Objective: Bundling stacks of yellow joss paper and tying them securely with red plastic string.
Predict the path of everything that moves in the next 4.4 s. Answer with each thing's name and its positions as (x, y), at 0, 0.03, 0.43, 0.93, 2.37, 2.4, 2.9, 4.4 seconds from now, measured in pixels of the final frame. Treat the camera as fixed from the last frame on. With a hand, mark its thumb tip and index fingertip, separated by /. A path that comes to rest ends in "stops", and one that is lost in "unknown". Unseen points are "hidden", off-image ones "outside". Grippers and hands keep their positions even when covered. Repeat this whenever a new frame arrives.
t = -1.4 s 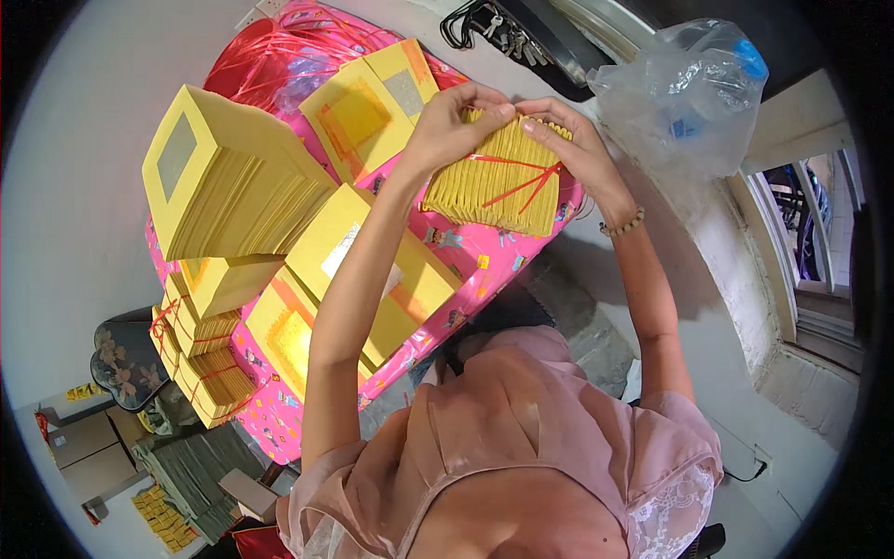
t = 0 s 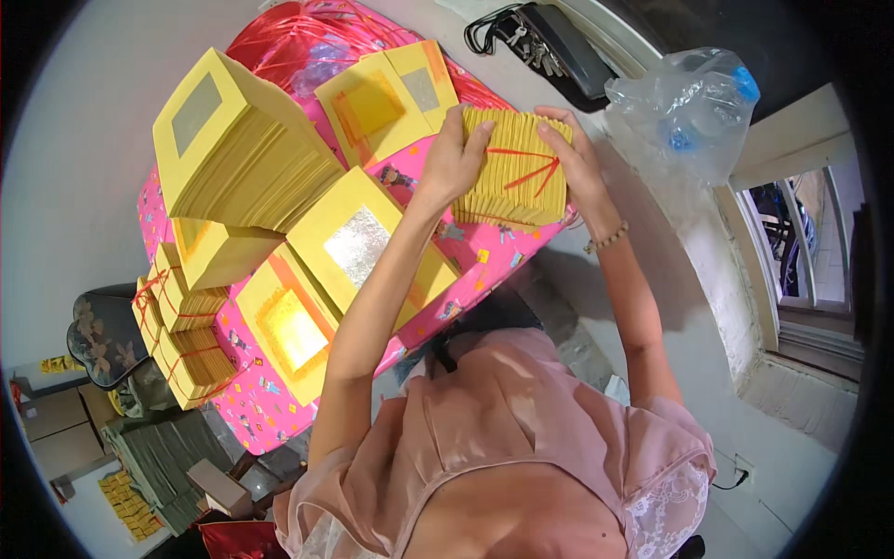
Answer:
yellow joss paper bundle tied with red string: (513, 166) (513, 166) (511, 165) (506, 164) (505, 181) (505, 181) (501, 181) (260, 403)
left hand: (490, 125)/(468, 110) (490, 125)/(470, 113) (491, 123)/(465, 104) (432, 124)/(474, 131) (533, 192)/(512, 138) (535, 191)/(514, 137) (465, 161)/(428, 138) (260, 420)/(263, 390)
right hand: (540, 123)/(535, 113) (541, 123)/(536, 113) (546, 123)/(535, 113) (563, 155)/(551, 131) (525, 153)/(530, 124) (526, 153)/(529, 124) (562, 158)/(538, 149) (289, 437)/(249, 377)

